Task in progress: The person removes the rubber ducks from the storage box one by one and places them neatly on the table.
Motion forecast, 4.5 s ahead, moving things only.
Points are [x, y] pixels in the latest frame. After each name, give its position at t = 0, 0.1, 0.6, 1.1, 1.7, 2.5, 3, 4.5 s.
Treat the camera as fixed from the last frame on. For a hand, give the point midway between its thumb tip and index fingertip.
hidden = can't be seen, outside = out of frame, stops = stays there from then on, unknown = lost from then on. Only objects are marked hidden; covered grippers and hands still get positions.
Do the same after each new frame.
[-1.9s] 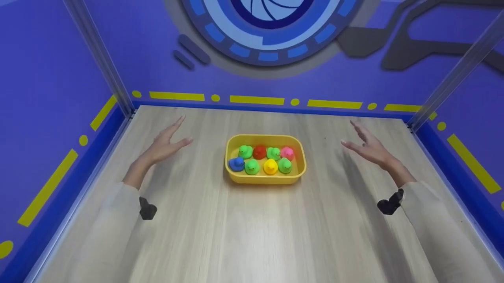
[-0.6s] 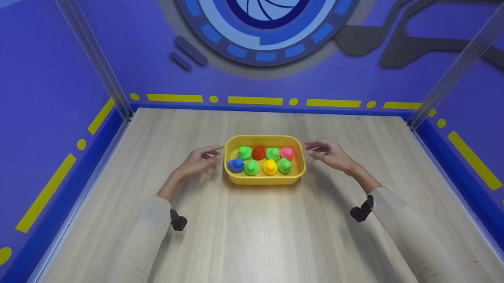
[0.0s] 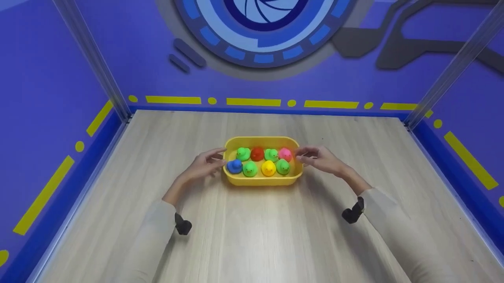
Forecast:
green rubber duck: [283, 167] [283, 167] [283, 167] [283, 167] [282, 168] [281, 165] [282, 161] [306, 148]
right hand: [298, 159] [297, 161] [286, 162] [285, 172] [285, 173] [283, 169] [284, 163] [309, 150]

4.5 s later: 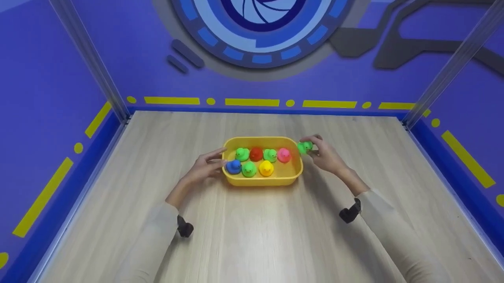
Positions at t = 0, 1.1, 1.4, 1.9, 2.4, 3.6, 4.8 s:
green rubber duck: [305, 148] [314, 158] stops
right hand: [308, 150] [318, 159] [316, 162] [317, 162] [324, 160] [280, 162] [268, 172]

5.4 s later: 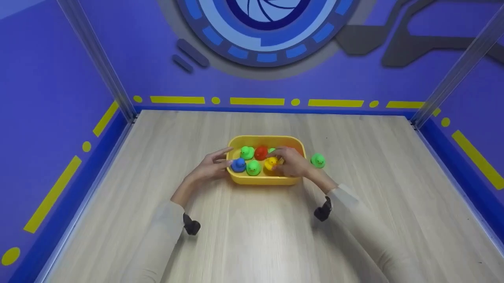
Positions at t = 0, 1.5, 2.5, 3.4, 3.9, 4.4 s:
yellow rubber duck: [271, 164] [295, 154] [319, 148] [339, 150] [341, 156] [336, 161]
right hand: [272, 166] [297, 156] [320, 151] [339, 152] [342, 158] [339, 163]

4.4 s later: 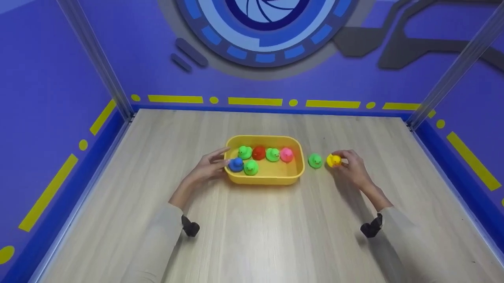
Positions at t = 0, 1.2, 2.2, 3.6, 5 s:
green rubber duck: [251, 167] [251, 167] [251, 167] [250, 168] [266, 160]
right hand: [336, 163] [334, 164] [304, 148] [251, 172] [268, 162]

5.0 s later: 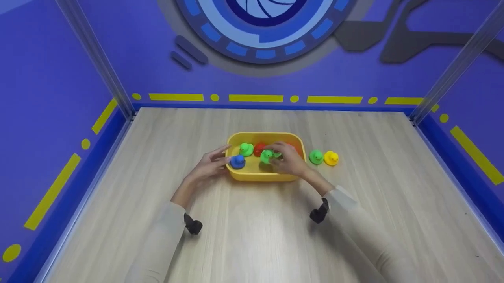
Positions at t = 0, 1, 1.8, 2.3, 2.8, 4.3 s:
green rubber duck: [268, 156] [305, 147] [337, 143] [348, 150] [347, 161] [346, 161]
right hand: [269, 158] [308, 149] [340, 145] [351, 152] [351, 162] [324, 138]

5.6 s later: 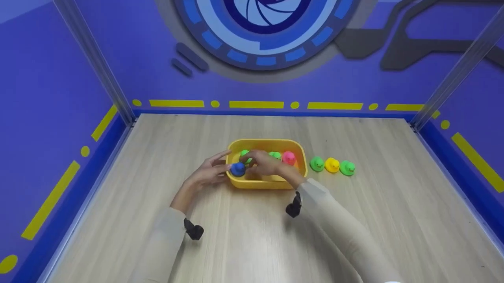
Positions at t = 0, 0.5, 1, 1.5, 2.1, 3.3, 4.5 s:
blue rubber duck: [238, 169] [238, 171] [250, 166] [277, 154] [305, 145] [357, 148] [365, 170]
right hand: [245, 169] [240, 175] [251, 171] [277, 158] [305, 149] [358, 151] [367, 173]

